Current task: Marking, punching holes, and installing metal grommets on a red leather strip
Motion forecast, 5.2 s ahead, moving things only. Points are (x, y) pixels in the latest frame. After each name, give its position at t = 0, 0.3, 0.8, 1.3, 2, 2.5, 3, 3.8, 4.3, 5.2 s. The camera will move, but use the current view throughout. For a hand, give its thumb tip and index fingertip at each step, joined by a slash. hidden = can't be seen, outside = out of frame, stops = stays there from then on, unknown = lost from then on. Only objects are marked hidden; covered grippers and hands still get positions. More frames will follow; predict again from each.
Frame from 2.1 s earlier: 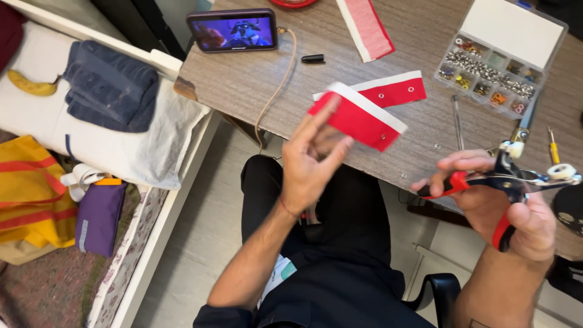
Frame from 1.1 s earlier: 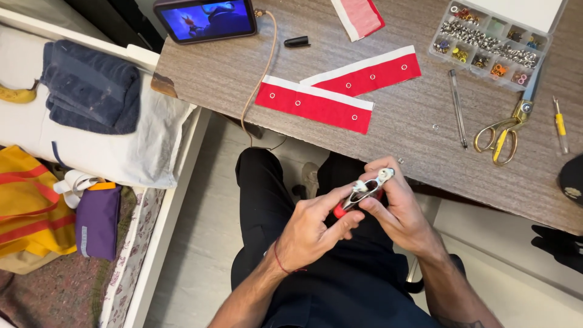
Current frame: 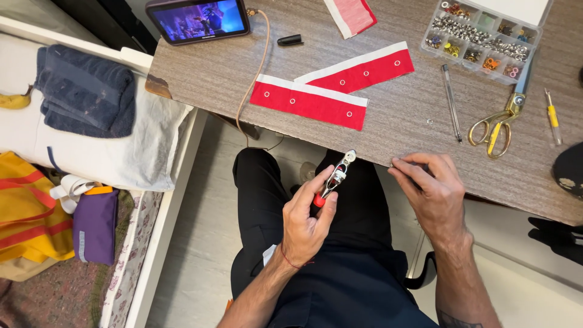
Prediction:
snap pliers with red and black handles: (334, 179) (334, 181) (350, 237) (365, 252) (367, 216) (368, 213) (371, 212) (368, 210) (357, 206) (336, 197)
small metal snap piece: (391, 164) (385, 172) (373, 189) (357, 213) (395, 198) (397, 200) (400, 199) (397, 192) (387, 187) hidden
left hand: (334, 193)/(332, 167) (332, 196)/(331, 170) (331, 225)/(352, 226) (344, 241)/(360, 248) (363, 232)/(358, 206) (364, 234)/(359, 209) (367, 231)/(361, 208) (363, 223)/(357, 203) (352, 220)/(348, 197) (314, 195)/(326, 200)
right hand: (393, 165)/(394, 162) (395, 168)/(394, 167) (385, 196)/(388, 188) (363, 222)/(366, 213) (398, 204)/(407, 200) (389, 208)/(406, 201) (393, 210)/(410, 205) (385, 209)/(385, 184) (385, 193)/(386, 165) (406, 174)/(410, 166)

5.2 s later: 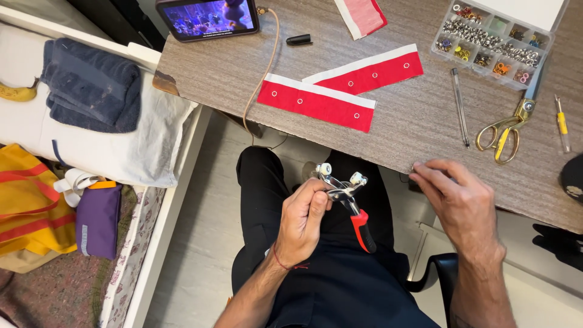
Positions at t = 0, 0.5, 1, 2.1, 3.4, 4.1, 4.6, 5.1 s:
snap pliers with red and black handles: (344, 197) (346, 209) (360, 247) (360, 258) (359, 258) (350, 208) (358, 190) (372, 192)
small metal snap ring: (413, 168) (411, 177) (382, 215) (369, 224) (366, 224) hidden hidden hidden
left hand: (322, 194)/(333, 200) (326, 202)/(341, 206) (344, 228)/(357, 236) (348, 238)/(354, 246) (348, 237)/(342, 250) (327, 206)/(334, 211) (345, 218)/(350, 178) (353, 248)/(361, 171)
right hand: (414, 176)/(418, 167) (416, 177)/(416, 176) (377, 212)/(385, 209) (371, 234)/(362, 219) (368, 228)/(364, 218) (399, 201)/(384, 173) (365, 241)/(355, 168) (361, 246)/(354, 163)

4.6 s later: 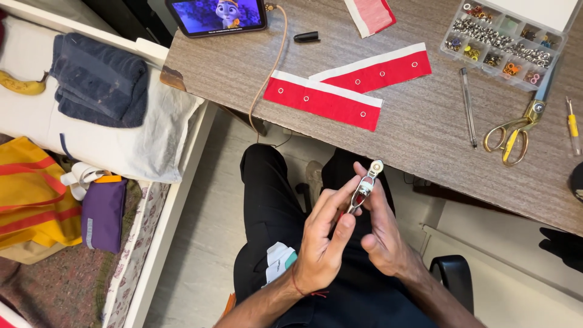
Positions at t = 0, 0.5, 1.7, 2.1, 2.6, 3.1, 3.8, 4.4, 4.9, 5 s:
red strip with white edge and metal rings: (322, 101) (322, 101) (330, 106) (321, 126) (319, 123) (311, 134) (307, 140) (314, 142) stops
snap pliers with red and black handles: (363, 190) (377, 194) (383, 138) (380, 148) (353, 181) (349, 187) (350, 189) (339, 188) stops
left hand: (349, 218)/(355, 178) (357, 248)/(366, 172) (298, 107)/(286, 105) (295, 134)/(279, 132) (298, 141)/(280, 126) (285, 141)/(283, 133) (282, 148)/(271, 126) (295, 154)/(277, 127) (304, 156)/(277, 128) (304, 155)/(276, 127)
right hand: (369, 242)/(360, 168) (365, 247)/(359, 163) (390, 181)/(360, 118) (388, 199)/(354, 135) (347, 212)/(329, 176) (350, 215)/(327, 176) (346, 217)/(329, 183) (326, 217)/(322, 181) stops

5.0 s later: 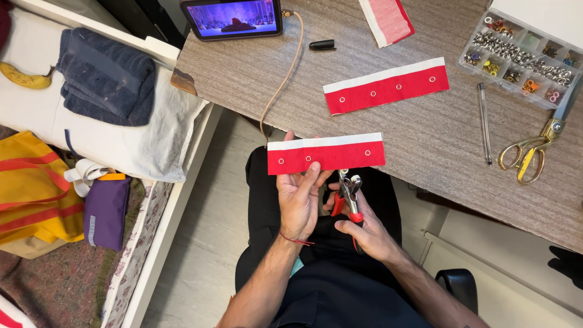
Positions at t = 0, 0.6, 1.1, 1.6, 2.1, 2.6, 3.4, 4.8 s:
snap pliers with red and black handles: (348, 199) (346, 198) (344, 197) (345, 200) (353, 208) (361, 211) (366, 214) (350, 190)
left hand: (317, 165)/(288, 135) (320, 166)/(289, 136) (322, 166)/(288, 136) (324, 168)/(290, 137) (324, 168)/(291, 137) (323, 167)/(292, 136) (322, 167)/(292, 137) (336, 174)/(300, 145)
right hand: (337, 226)/(332, 189) (335, 222)/(332, 185) (336, 220)/(335, 182) (337, 217)/(334, 182) (359, 226)/(334, 184) (364, 231)/(345, 186) (349, 228)/(340, 200) (323, 194)/(332, 185)

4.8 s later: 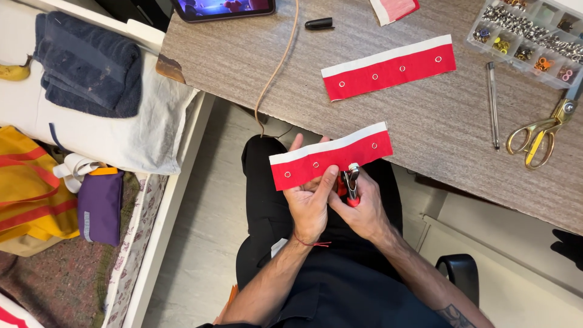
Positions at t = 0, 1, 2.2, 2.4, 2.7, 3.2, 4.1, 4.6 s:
red strip with white edge and metal rings: (332, 156) (331, 164) (329, 168) (328, 169) (327, 172) (328, 190) (347, 232) (348, 236)
snap pliers with red and black handles: (351, 184) (351, 185) (349, 186) (349, 189) (351, 193) (358, 209) (377, 236) (378, 238)
left hand: (336, 168)/(297, 138) (338, 175)/(300, 142) (336, 180)/(311, 149) (337, 176)/(317, 151) (338, 176)/(318, 153) (340, 191)/(317, 162) (375, 235)/(354, 211) (370, 239)/(366, 230)
right hand: (322, 189)/(332, 179) (328, 194)/(340, 199) (330, 189)/(343, 205) (329, 194)/(338, 201) (329, 199)/(335, 201) (333, 205)/(338, 199) (346, 222)/(343, 212) (347, 227)/(351, 219)

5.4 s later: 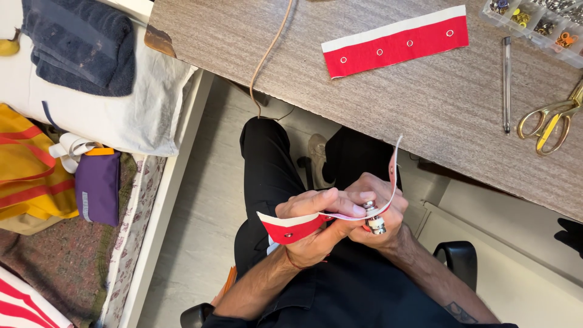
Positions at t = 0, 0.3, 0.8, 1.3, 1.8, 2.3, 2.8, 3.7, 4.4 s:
red strip with white edge and metal rings: (344, 217) (342, 205) (331, 163) (326, 162) (339, 153) (337, 164) (332, 156) (302, 153) (323, 154)
snap pliers with red and black handles: (373, 220) (372, 207) (354, 175) (350, 174) (352, 176) (357, 180) (355, 169) (350, 179) (359, 183)
left hand: (359, 221)/(336, 189) (363, 232)/(326, 167) (362, 184)/(346, 167) (361, 179)/(341, 162) (375, 218)/(365, 172) (381, 217)/(374, 186) (382, 187)/(372, 177) (302, 141)/(314, 151) (279, 217)/(294, 138)
right hand: (350, 204)/(360, 211) (338, 201)/(347, 202) (335, 177)/(352, 187) (325, 170)/(333, 178) (319, 190)/(324, 194) (321, 191)/(334, 178) (320, 174)/(330, 167) (323, 187)/(309, 163) (339, 192)/(343, 170)

